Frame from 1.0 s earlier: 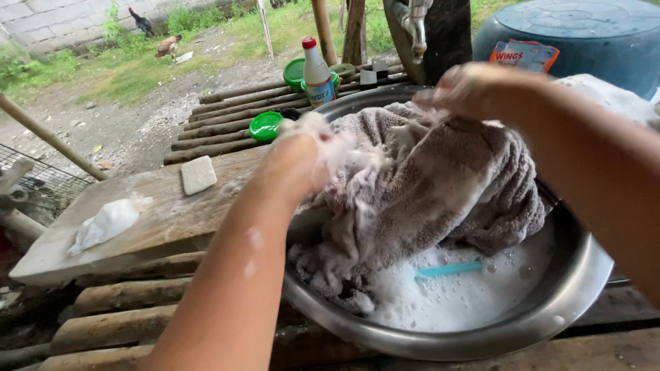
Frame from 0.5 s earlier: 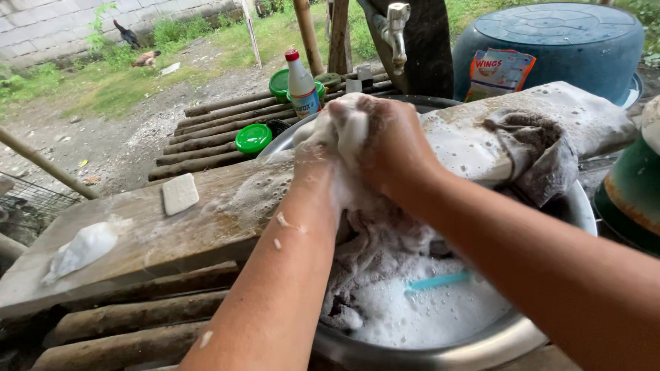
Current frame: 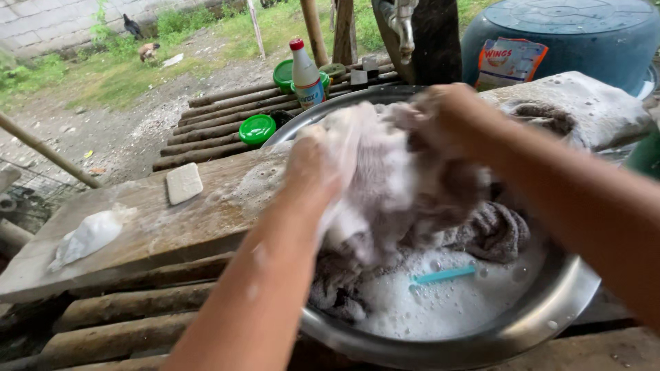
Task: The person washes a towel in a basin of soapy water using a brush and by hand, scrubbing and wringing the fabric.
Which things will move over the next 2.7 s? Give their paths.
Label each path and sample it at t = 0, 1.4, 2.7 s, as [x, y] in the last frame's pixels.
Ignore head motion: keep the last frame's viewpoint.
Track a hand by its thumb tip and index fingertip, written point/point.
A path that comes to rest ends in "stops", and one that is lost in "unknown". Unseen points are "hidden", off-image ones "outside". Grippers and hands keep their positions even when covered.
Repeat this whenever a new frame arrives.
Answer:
left hand: [348, 134]/[348, 121] [355, 138]/[335, 138] [312, 132]/[310, 141]
right hand: [397, 118]/[410, 132] [406, 133]/[432, 134] [444, 111]/[469, 109]

